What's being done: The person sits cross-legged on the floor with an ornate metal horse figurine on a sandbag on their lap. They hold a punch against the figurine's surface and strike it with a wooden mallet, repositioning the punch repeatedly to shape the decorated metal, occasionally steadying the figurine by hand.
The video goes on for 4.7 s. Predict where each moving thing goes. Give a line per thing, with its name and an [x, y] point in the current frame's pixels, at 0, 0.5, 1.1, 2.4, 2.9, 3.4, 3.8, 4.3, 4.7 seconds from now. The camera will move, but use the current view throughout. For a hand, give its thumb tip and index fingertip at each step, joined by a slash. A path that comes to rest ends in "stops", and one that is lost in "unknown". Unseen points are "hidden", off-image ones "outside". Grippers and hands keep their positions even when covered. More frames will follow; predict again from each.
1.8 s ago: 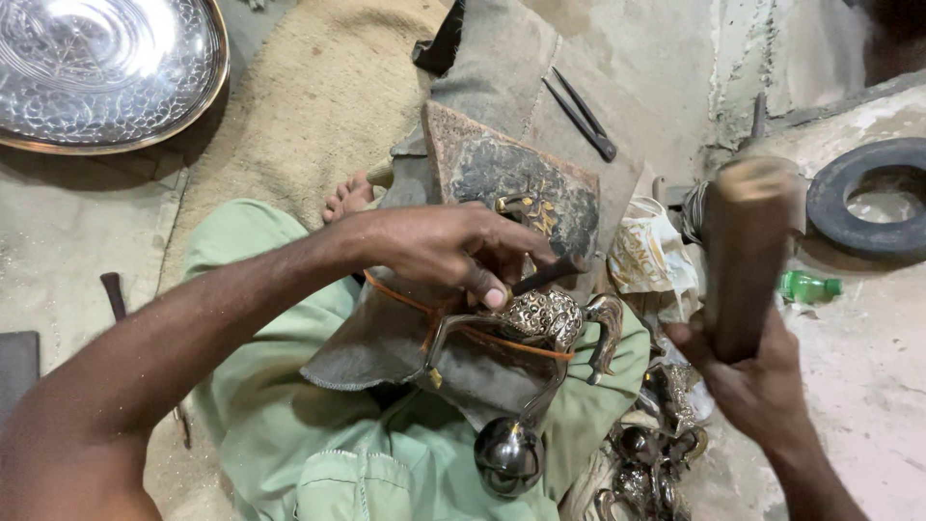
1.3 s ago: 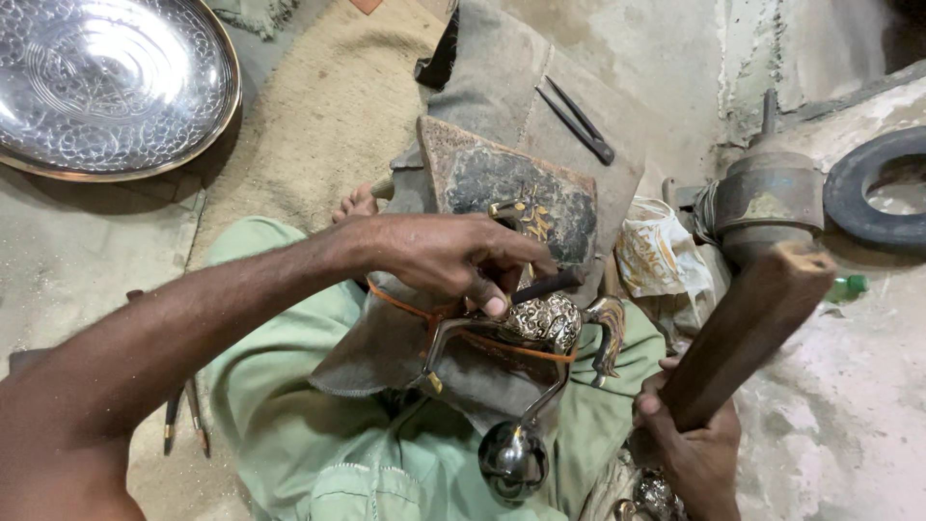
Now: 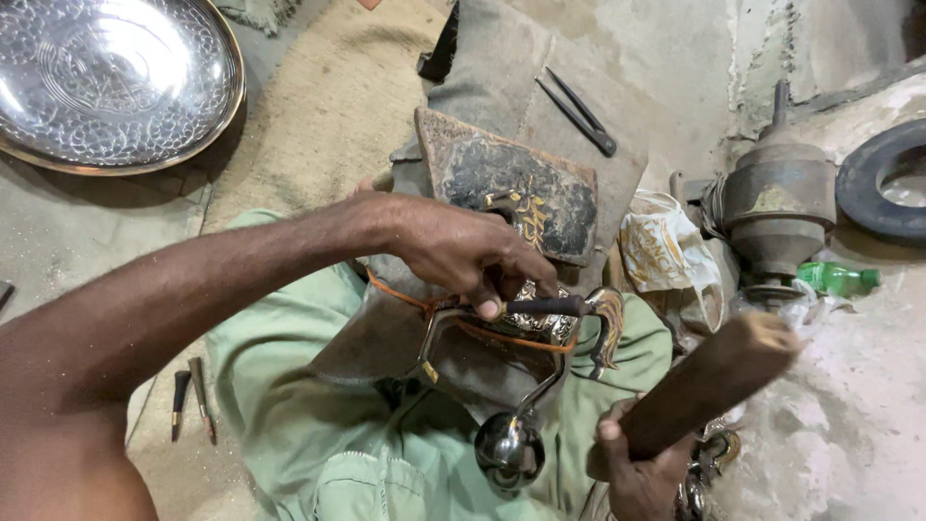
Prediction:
wooden mallet stick: [702, 394] [728, 398] [696, 405] [667, 384] [717, 392] [657, 393] [700, 373] [652, 313] [679, 354]
dark-handled metal punch: [544, 307] [546, 308] [545, 310] [538, 314] [534, 314] [530, 316] [535, 208] [530, 279] [534, 296]
left hand: [488, 331]/[556, 311] [493, 329]/[559, 304] [489, 330]/[552, 311] [477, 329]/[548, 315] [476, 330]/[545, 316] [471, 333]/[538, 316] [497, 273]/[549, 220] [489, 294]/[542, 271] [480, 300]/[540, 288]
right hand: [594, 420]/[620, 411] [608, 422]/[645, 403] [598, 427]/[633, 409] [597, 420]/[636, 397] [605, 417]/[632, 403] [594, 425]/[626, 404] [618, 414]/[652, 394] [617, 385]/[658, 351] [591, 397]/[628, 376]

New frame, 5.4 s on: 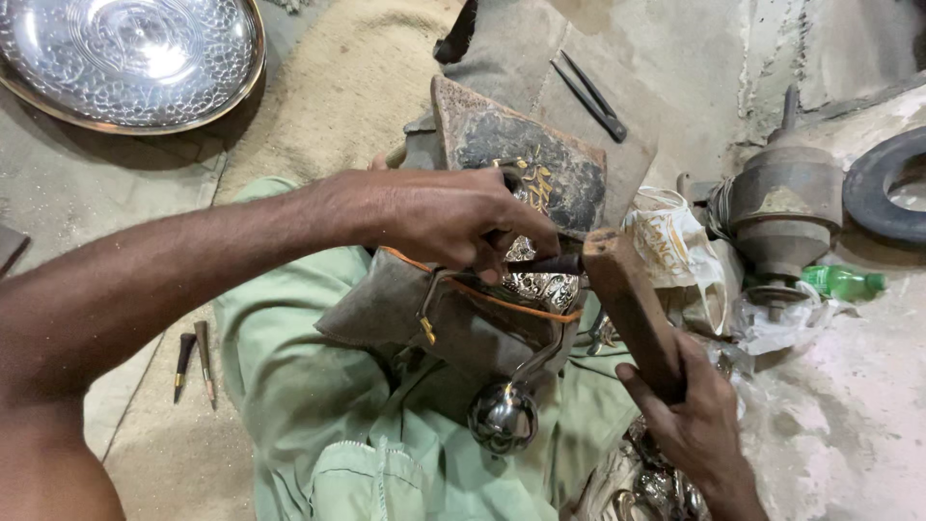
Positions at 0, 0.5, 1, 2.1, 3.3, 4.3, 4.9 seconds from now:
wooden mallet stick: [635, 316] [739, 274] [666, 260] [671, 196] [635, 163] [642, 113] [658, 64]
dark-handled metal punch: [543, 265] [538, 249] [540, 231] [532, 209] [517, 192] [509, 181] [504, 177]
left hand: [499, 273]/[562, 256] [501, 275]/[552, 237] [505, 270]/[561, 213] [500, 258]/[542, 188] [494, 243]/[521, 177] [495, 227]/[525, 164] [493, 231]/[517, 163]
right hand: [628, 374]/[670, 342] [660, 348]/[697, 321] [687, 322]/[717, 278] [714, 270]/[721, 213] [732, 212]/[715, 152] [727, 192]/[710, 146] [717, 180]/[709, 147]

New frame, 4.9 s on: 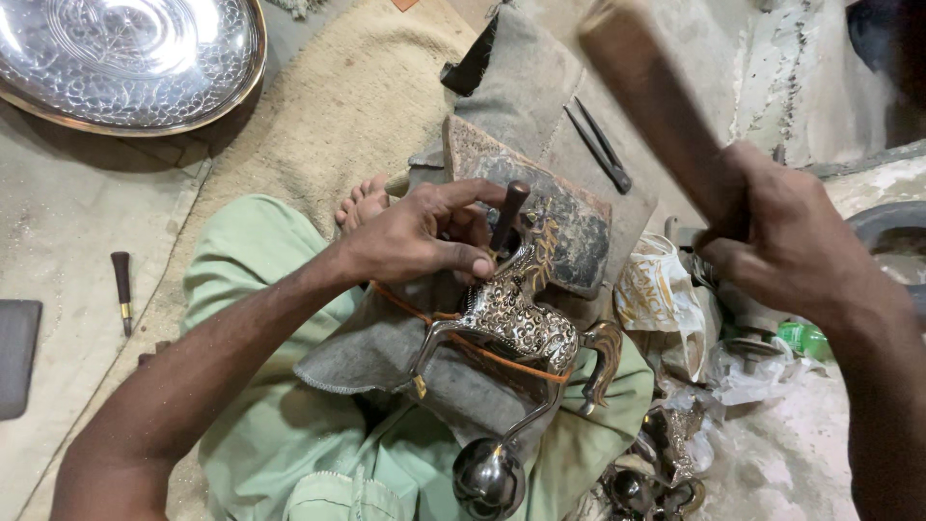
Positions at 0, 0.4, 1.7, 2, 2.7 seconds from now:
wooden mallet stick: [667, 119] [653, 111] [701, 129] [808, 263] [631, 330]
dark-handled metal punch: [506, 217] [506, 214] [452, 155] [549, 255] [549, 301]
left hand: [490, 272]/[520, 203] [491, 268]/[517, 200] [471, 200]/[467, 143] [515, 299]/[543, 250] [495, 310]/[555, 288]
right hand: [714, 239]/[710, 206] [702, 235]/[699, 201] [731, 228]/[769, 169] [707, 351]/[776, 326] [623, 377]/[669, 356]

